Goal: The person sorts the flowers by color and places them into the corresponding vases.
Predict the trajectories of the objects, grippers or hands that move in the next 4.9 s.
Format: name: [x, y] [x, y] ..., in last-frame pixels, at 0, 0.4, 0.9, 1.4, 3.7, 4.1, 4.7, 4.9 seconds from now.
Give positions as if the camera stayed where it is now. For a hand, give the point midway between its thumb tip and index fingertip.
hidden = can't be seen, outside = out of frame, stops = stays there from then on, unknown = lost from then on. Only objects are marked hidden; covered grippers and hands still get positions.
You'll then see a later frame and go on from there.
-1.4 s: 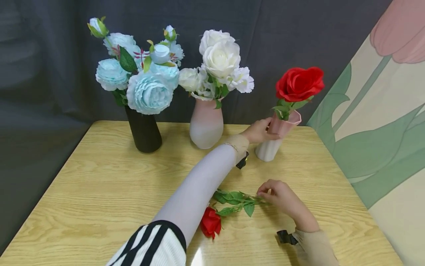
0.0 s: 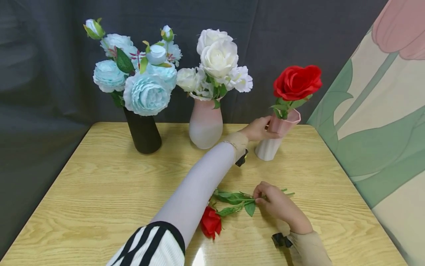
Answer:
red rose with leafy stem: [224, 197] [230, 199] [236, 202] [249, 195] [267, 116] [271, 113] [330, 88] [343, 83]
right hand: [260, 200] [265, 201] [276, 202] [288, 197] [296, 120] [293, 119] [304, 113] [308, 113]

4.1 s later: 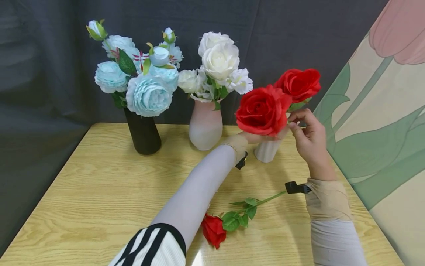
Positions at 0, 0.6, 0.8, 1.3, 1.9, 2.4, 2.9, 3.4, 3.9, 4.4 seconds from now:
red rose with leafy stem: [271, 115] [329, 91] [341, 86] [356, 89] [319, 111] [307, 113] stops
right hand: [293, 121] [303, 115] [308, 116] [309, 111] [298, 123] [290, 137] [270, 181] [263, 205] [259, 208] [264, 204]

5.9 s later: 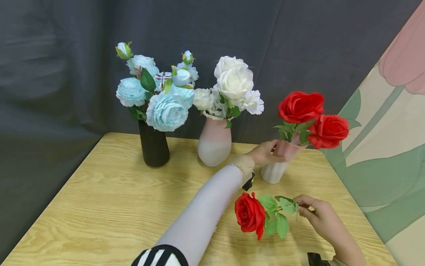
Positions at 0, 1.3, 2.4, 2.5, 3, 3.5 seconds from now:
red rose with leafy stem: [267, 211] [293, 157] [330, 137] [334, 134] [342, 112] [328, 109]
right hand: [298, 207] [310, 161] unknown

